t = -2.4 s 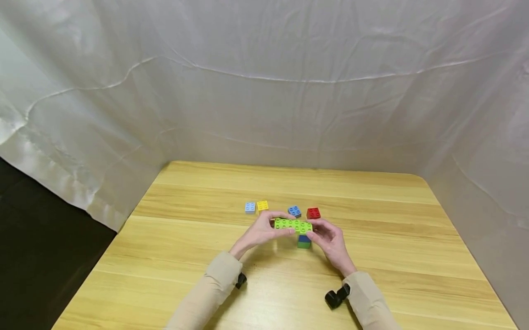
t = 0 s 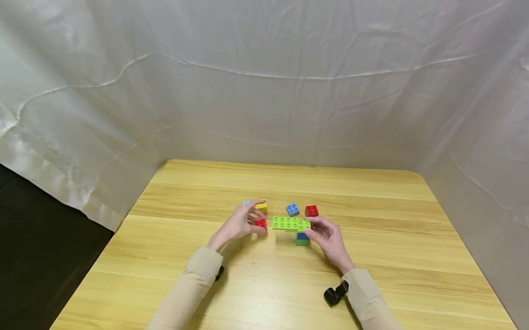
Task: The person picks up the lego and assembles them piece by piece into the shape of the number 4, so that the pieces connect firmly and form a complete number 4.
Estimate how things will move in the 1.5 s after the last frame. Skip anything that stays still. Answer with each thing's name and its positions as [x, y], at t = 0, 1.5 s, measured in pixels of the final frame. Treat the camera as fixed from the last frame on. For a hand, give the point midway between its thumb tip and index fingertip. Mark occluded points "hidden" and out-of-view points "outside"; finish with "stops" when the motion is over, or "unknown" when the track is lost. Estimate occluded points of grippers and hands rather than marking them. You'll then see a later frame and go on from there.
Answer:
flat red square plate: [260, 225] [277, 232]
left hand: [267, 217] [280, 226]

